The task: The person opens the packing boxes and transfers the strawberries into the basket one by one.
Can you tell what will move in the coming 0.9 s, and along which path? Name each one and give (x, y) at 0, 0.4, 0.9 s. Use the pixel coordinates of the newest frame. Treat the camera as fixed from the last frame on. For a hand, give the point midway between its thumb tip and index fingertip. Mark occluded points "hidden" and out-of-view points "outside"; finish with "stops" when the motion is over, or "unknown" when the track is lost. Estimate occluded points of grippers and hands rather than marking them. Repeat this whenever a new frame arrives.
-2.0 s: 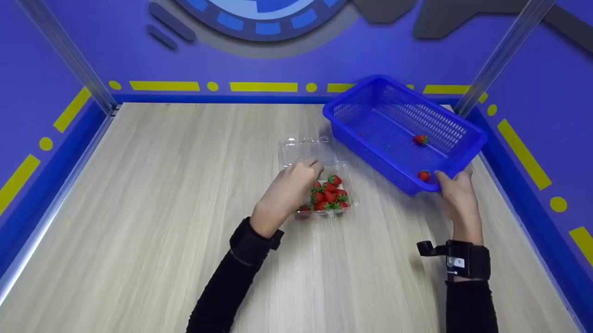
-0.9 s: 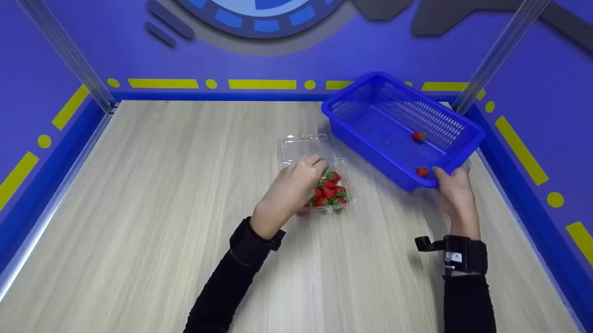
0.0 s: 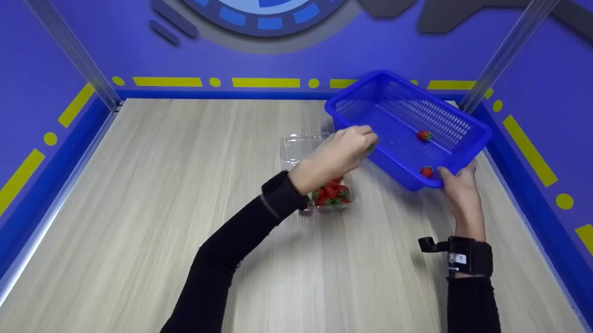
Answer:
red strawberry: (371, 147) (395, 129) (413, 146)
left hand: (375, 152) (400, 135) (417, 152)

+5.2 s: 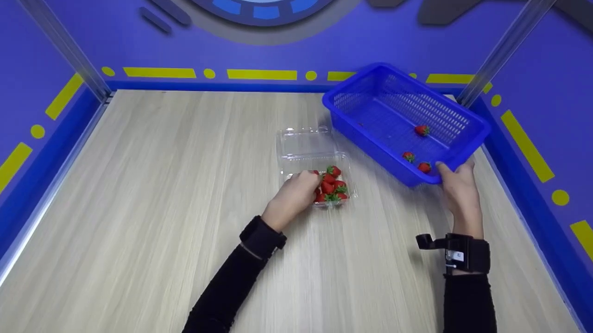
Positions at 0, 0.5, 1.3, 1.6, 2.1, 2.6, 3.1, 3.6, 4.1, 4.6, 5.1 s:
red strawberry: hidden hidden (310, 163) (311, 162) (310, 161) (335, 150) (397, 111) (411, 121) (403, 125) (410, 130) (412, 154)
left hand: (316, 194) (315, 191) (315, 170) (314, 168) (314, 167) (341, 155) (399, 120) (413, 128) (410, 133) (415, 141) (403, 137)

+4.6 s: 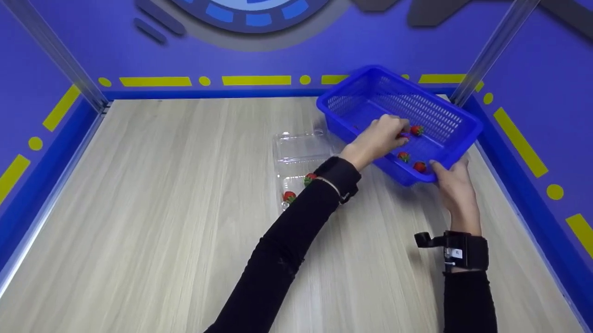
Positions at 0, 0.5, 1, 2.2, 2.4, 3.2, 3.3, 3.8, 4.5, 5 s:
red strawberry: (404, 130) (407, 153) stops
red strawberry: (289, 197) (289, 197) hidden hidden hidden hidden hidden hidden hidden (297, 157)
left hand: (409, 140) (397, 137) (337, 146) (302, 205) (304, 203) (310, 192) (310, 192) (308, 194) (316, 181) (306, 160)

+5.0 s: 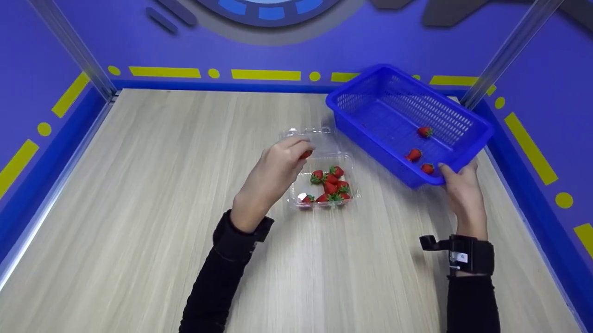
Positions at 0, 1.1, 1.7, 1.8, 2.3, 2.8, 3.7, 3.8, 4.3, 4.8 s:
red strawberry: (306, 154) (328, 147) (381, 151) (393, 152) (437, 156) hidden hidden hidden hidden hidden
left hand: (315, 158) (335, 150) (396, 144) (412, 149) (433, 160) (440, 168) (364, 147) (345, 155) (316, 192) (311, 204)

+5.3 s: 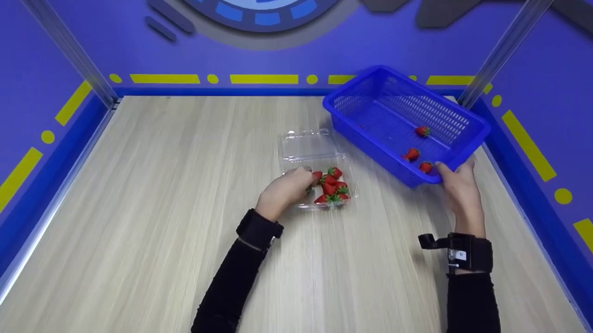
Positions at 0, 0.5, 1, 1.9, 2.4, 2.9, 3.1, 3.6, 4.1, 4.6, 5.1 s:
red strawberry: (308, 191) (308, 189) (308, 187) (311, 191) (313, 193) (306, 168) (306, 164) (307, 164) (323, 164) (372, 128) (399, 135)
left hand: (312, 194) (311, 191) (308, 189) (320, 193) (318, 194) (311, 174) (312, 170) (313, 170) (330, 170) (380, 137) (404, 144)

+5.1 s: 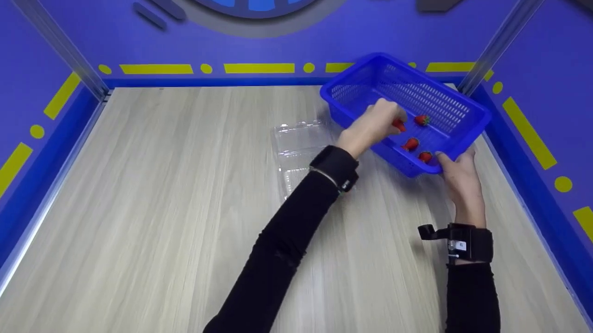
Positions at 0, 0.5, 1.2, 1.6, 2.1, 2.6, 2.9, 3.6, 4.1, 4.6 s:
red strawberry: (398, 124) (405, 129) (412, 139) stops
red strawberry: (320, 193) (320, 193) (320, 193) (320, 193) (320, 193) (320, 189) (316, 184) (313, 181) (313, 162) (311, 153)
left hand: (404, 134) (415, 139) (403, 130) (356, 142) (324, 187) (327, 196) (325, 194) (321, 188) (320, 170) (320, 163)

